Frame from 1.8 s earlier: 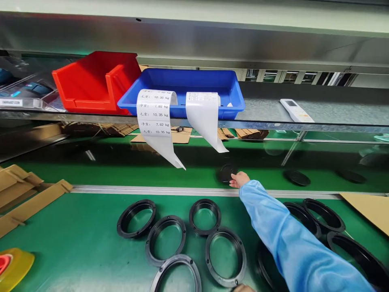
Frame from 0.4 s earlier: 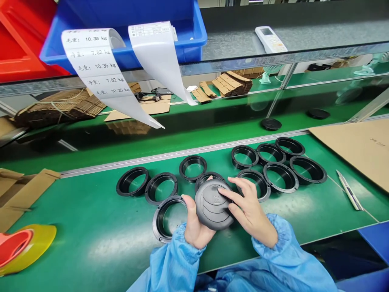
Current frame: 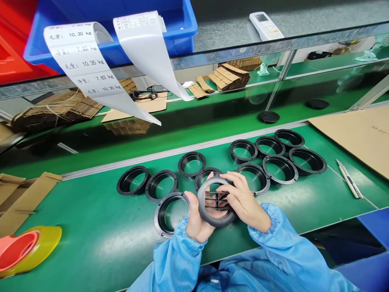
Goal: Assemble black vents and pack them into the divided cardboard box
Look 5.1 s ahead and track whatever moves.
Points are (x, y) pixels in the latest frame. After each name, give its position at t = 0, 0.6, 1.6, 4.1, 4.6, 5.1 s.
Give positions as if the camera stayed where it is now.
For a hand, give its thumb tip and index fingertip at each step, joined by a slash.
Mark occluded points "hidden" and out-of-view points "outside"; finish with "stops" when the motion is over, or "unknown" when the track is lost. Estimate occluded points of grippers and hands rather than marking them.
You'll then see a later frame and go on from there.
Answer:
round black louvered vent: (217, 202) (216, 200) (235, 183) hidden (205, 188) (205, 188)
round black louvered vent: (269, 117) (269, 117) (269, 117) hidden (248, 114) (235, 183)
left hand: (189, 188)/(210, 175) (187, 186)/(213, 175) (227, 213)/(219, 195) unknown
right hand: (228, 197)/(217, 192) (236, 193)/(220, 185) (230, 197)/(231, 164) unknown

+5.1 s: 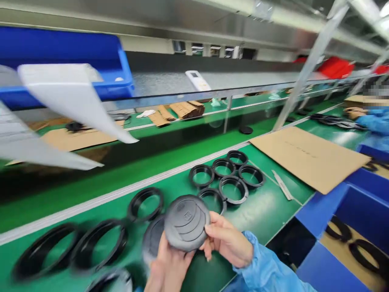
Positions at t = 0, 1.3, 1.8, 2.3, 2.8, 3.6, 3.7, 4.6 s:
round black louvered vent: (187, 222) outside outside (169, 284) (170, 282) (165, 289) (166, 288) (168, 281)
right hand: (205, 228)/(202, 228) (196, 246)/(186, 222) (192, 264)/(178, 254) (202, 248)/(183, 245) (204, 248)/(188, 246) (201, 259)/(188, 258) (201, 260)/(188, 258) (200, 249)/(205, 258)

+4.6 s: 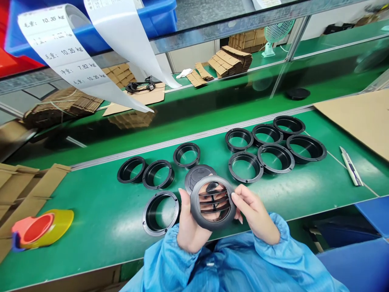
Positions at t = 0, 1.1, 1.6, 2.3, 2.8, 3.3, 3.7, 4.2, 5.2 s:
round black louvered vent: (213, 203) (211, 219) (211, 218) (221, 193) (220, 192) (221, 193) (229, 201) (228, 201) (225, 209)
left hand: (186, 187)/(215, 180) (217, 206)/(223, 211) (215, 208)/(218, 211) (215, 200)/(210, 180) (212, 197)/(210, 183) (206, 193)/(206, 183) (214, 213)/(224, 199) (220, 223)/(230, 210) (226, 210)/(228, 211)
right hand: (232, 194)/(235, 202) (232, 202)/(234, 210) (233, 202)/(233, 212) (242, 193)/(241, 202) (240, 196)/(232, 184) (242, 199)/(229, 191) (249, 192)/(239, 190) (246, 189)/(244, 198) (235, 202)/(229, 204)

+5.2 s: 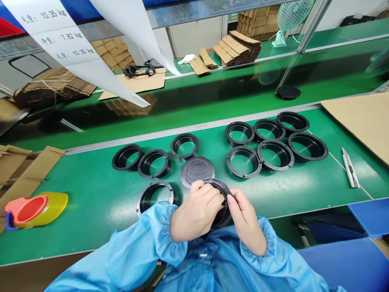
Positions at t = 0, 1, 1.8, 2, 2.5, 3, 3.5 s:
round black louvered vent: (219, 203) (206, 205) (210, 232) (204, 218) (210, 206) (218, 199) (229, 209)
left hand: (220, 204)/(222, 205) (211, 239)/(195, 172) (207, 289)/(206, 201) (209, 262)/(200, 181) (199, 216)/(200, 178) (192, 184)/(217, 181) (204, 191)/(236, 198)
right hand: (229, 196)/(223, 198) (226, 195)/(221, 193) (210, 233)/(211, 230) (213, 220)/(214, 218) (227, 207)/(221, 209) (236, 237)/(224, 201) (243, 187)/(234, 193)

